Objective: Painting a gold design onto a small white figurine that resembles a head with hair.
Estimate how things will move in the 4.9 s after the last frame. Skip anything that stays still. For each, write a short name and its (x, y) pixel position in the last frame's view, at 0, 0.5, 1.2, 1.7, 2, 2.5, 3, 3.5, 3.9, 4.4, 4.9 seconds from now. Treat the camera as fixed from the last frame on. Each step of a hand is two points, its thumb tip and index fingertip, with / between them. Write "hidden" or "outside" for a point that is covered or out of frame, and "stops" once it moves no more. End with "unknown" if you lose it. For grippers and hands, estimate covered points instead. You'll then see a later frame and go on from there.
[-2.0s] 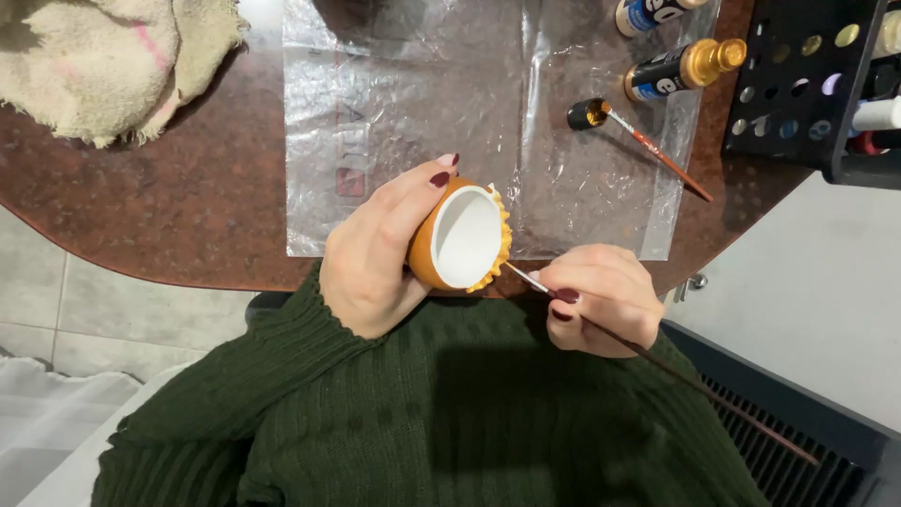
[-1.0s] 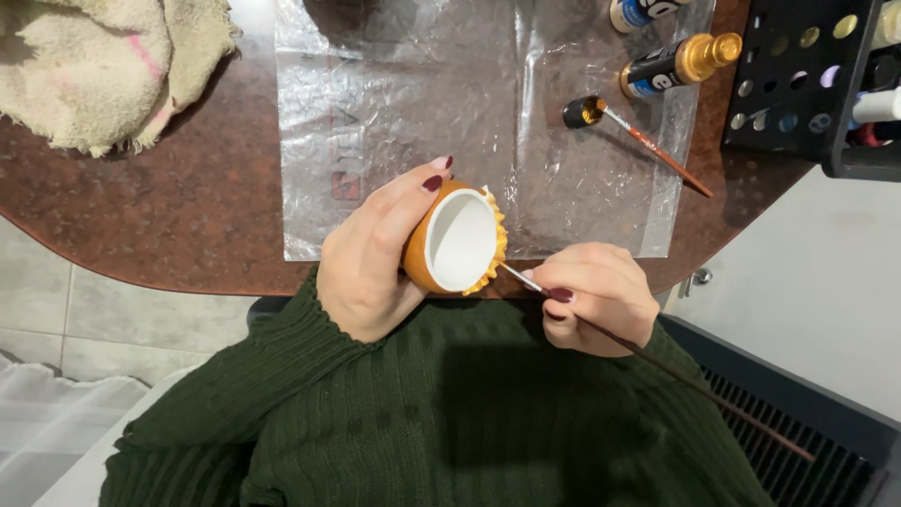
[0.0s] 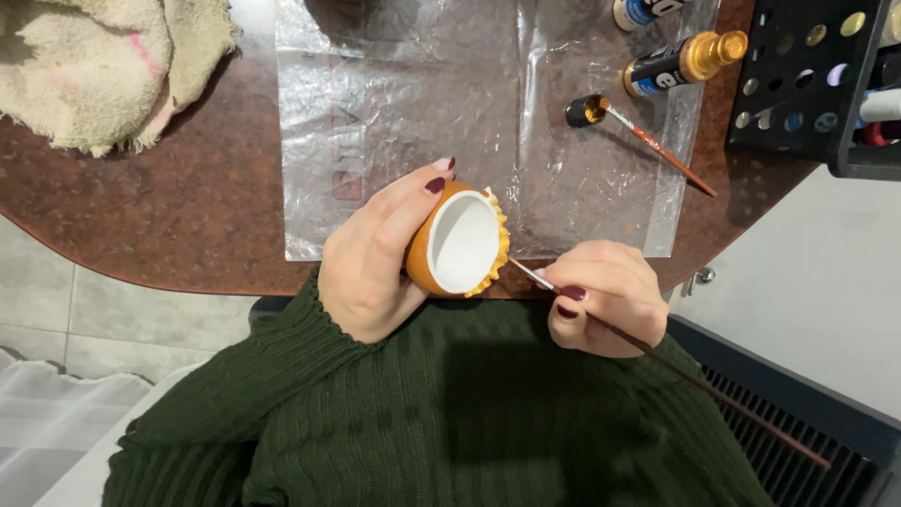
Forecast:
small head-shaped figurine pot with brown hair and gold crown: (458, 239) (457, 239) (456, 241) (458, 241) (457, 240) (457, 243) (459, 242) (458, 241) (458, 243) (459, 243) (470, 299)
long thin paintbrush with dark brown handle: (669, 363) (665, 353) (668, 338) (670, 357) (671, 359) (678, 360) (678, 356) (671, 360) (686, 361) (687, 350) (762, 326)
left hand: (469, 247)/(433, 184) (466, 249)/(432, 184) (465, 246)/(432, 186) (460, 241)/(433, 186) (461, 242)/(431, 188) (458, 239)/(431, 192) (458, 242)/(435, 192) (458, 240)/(434, 190) (459, 240)/(431, 192) (460, 237)/(434, 188) (454, 270)/(442, 265)
right hand: (557, 287)/(571, 292) (558, 287)/(579, 286) (554, 273)/(578, 267) (549, 309)/(567, 300) (543, 299)/(564, 297) (548, 310)/(565, 299) (552, 315)/(574, 301) (547, 316)/(574, 306) (552, 308)/(575, 301) (547, 309)/(570, 293) (695, 296)/(710, 271)

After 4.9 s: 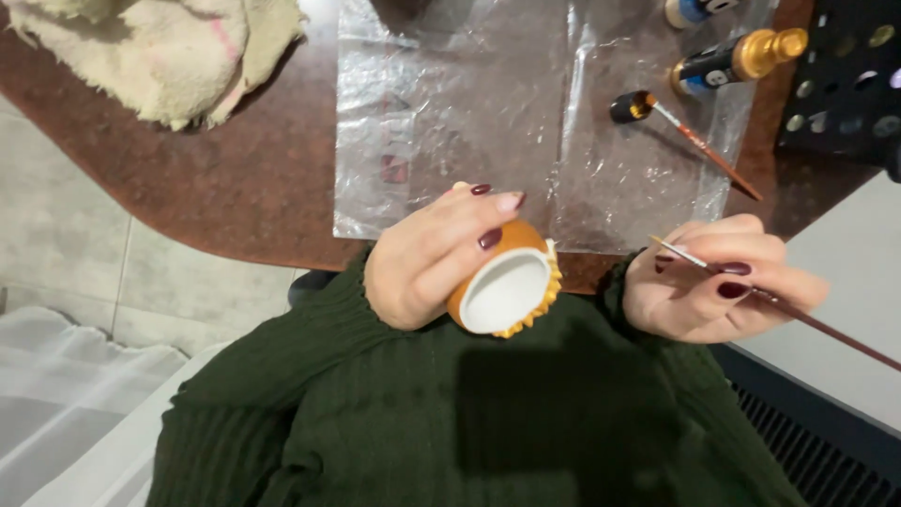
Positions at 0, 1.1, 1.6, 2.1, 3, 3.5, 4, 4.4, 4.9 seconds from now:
small head-shaped figurine pot with brown hair and gold crown: (505, 279) (499, 238) (499, 230) (500, 228) (506, 221) (504, 220) (505, 218) (505, 218) (493, 189)
long thin paintbrush with dark brown handle: (802, 315) (695, 363) (701, 418) (699, 411) (697, 396) (697, 386) (694, 370) (696, 373) (766, 387)
left hand: (491, 254)/(482, 242) (464, 208)/(444, 215) (492, 199)/(444, 194) (476, 197)/(440, 191) (485, 195)/(448, 184) (484, 195)/(448, 184) (486, 197)/(451, 182) (486, 193)/(451, 182) (535, 217)/(454, 113)
right hand: (732, 284)/(748, 262) (663, 319)/(690, 313) (592, 335)/(614, 325) (592, 334)/(607, 319) (613, 330)/(625, 322) (596, 328)/(604, 314) (606, 308)/(620, 301) (602, 304)/(609, 293) (694, 323)/(702, 306)

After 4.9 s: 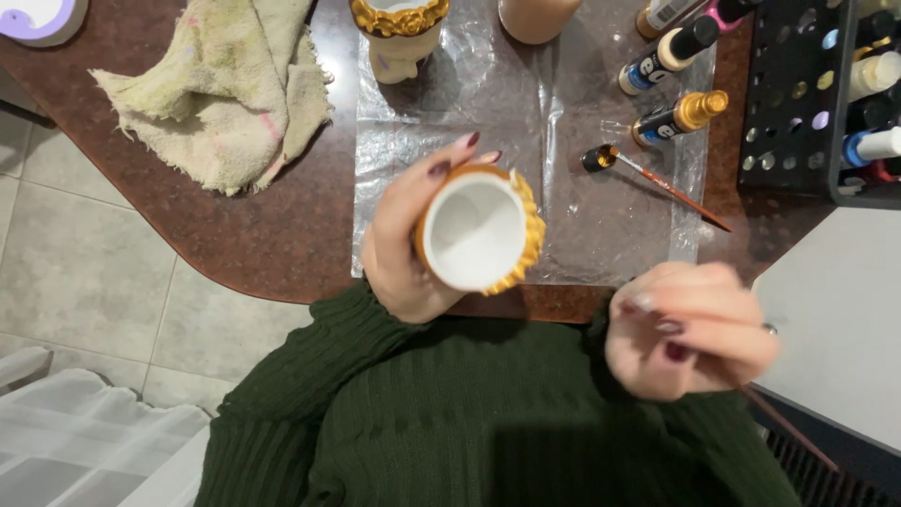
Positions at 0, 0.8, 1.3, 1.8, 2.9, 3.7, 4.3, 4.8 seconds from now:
small head-shaped figurine pot with brown hair and gold crown: (479, 230) (521, 247) (521, 248) (516, 250) (494, 242) (501, 245) stops
long thin paintbrush with dark brown handle: (739, 386) (853, 77) outside (782, 273) (704, 337) (701, 368) stops
left hand: (521, 252)/(438, 173) (537, 302)/(528, 209) (541, 302)/(530, 212) (538, 300)/(514, 197) (525, 291)/(495, 197) stops
right hand: (666, 332)/(674, 318) (782, 79)/(769, 95) (885, 166)/(883, 152) (696, 260)/(704, 247) (595, 274)/(614, 259) (578, 290)/(640, 291) (582, 290)/(626, 292) (580, 288)/(639, 292)

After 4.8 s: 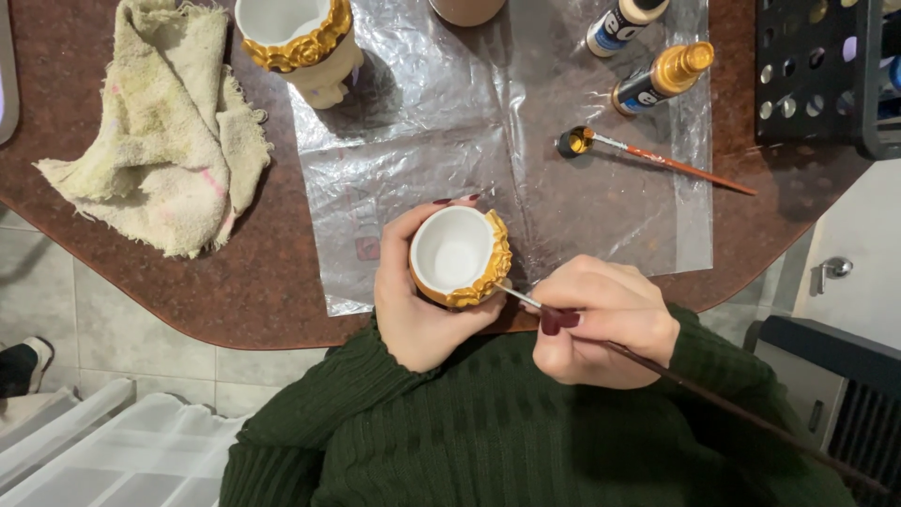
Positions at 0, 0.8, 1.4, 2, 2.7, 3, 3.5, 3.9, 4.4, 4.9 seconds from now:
small head-shaped figurine pot with brown hair and gold crown: (459, 256) (461, 257) (462, 256) (462, 255) (487, 264) stops
long thin paintbrush with dark brown handle: (683, 382) (696, 377) (697, 377) (700, 371) (835, 2) outside (793, 146) (717, 182) stops
left hand: (505, 296)/(441, 208) (507, 294)/(444, 208) (508, 296)/(446, 209) (506, 296)/(445, 208) (503, 326)/(505, 232) (502, 326)/(501, 229) (506, 321)/(496, 222) (515, 324)/(497, 223) stops
right hand: (541, 297)/(597, 303) (545, 303)/(591, 303) (552, 293)/(604, 296) (551, 297)/(599, 294) (780, 20)/(771, 30) (766, 16)/(761, 28) (708, 163)/(706, 166) (559, 236)/(563, 233) (547, 243)/(554, 235) (549, 245)/(556, 236)

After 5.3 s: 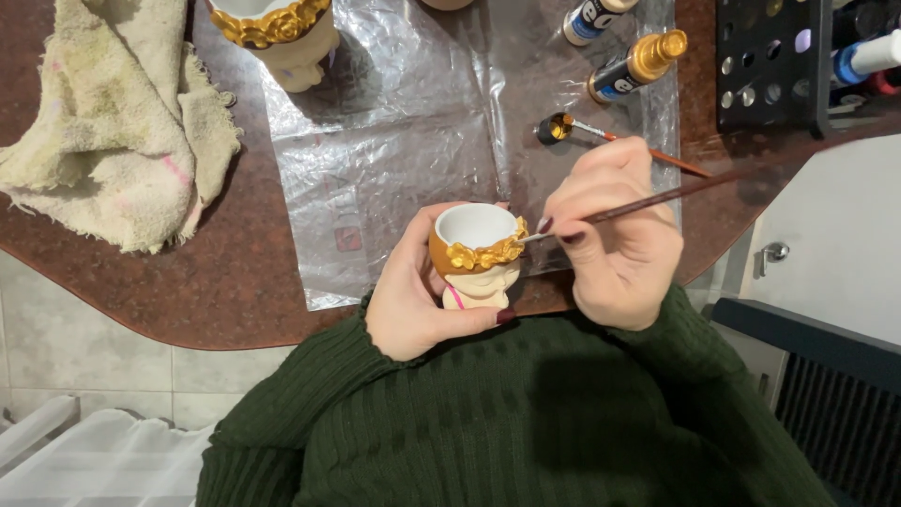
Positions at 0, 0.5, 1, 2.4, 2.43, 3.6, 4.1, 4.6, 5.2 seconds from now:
long thin paintbrush with dark brown handle: (707, 183) (687, 347) (683, 338) (594, 315) (595, 315) outside (794, 197) (676, 360) (669, 358)
left hand: (497, 313)/(479, 213) (496, 310)/(477, 212) (498, 309)/(477, 212) (492, 282)/(468, 205) (491, 282)/(468, 205) (490, 299)/(481, 213) (492, 310)/(480, 214) (496, 305)/(454, 204) (497, 304)/(452, 207)
right hand: (542, 224)/(550, 220) (528, 291)/(546, 264) (522, 286)/(539, 257) (518, 265)/(522, 244) (519, 265)/(523, 243) outside/(727, 6) (704, 160)/(701, 154) (562, 293)/(581, 282) (551, 285)/(565, 276)

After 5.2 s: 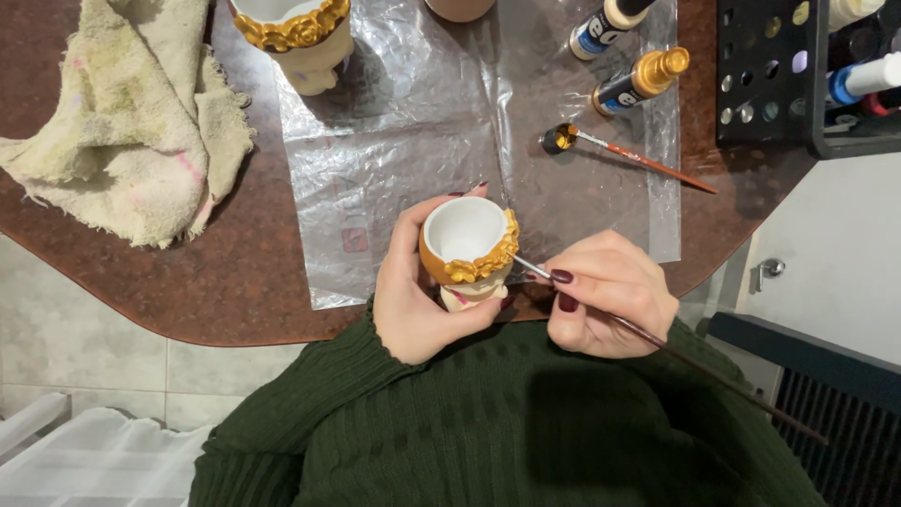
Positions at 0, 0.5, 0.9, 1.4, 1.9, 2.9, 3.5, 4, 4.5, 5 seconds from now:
long thin paintbrush with dark brown handle: (669, 349) (677, 361) (675, 364) (678, 363) (709, 226) (707, 240) (707, 260) (704, 271) (701, 270) (806, 29)
right hand: (555, 279)/(570, 270) (559, 288)/(578, 281) (557, 295)/(577, 284) (558, 293)/(577, 282) (600, 253)/(591, 238) (586, 251)/(584, 236) (593, 262)/(593, 244) (583, 271)/(583, 253) (571, 271)/(572, 252) (778, 21)/(768, 33)

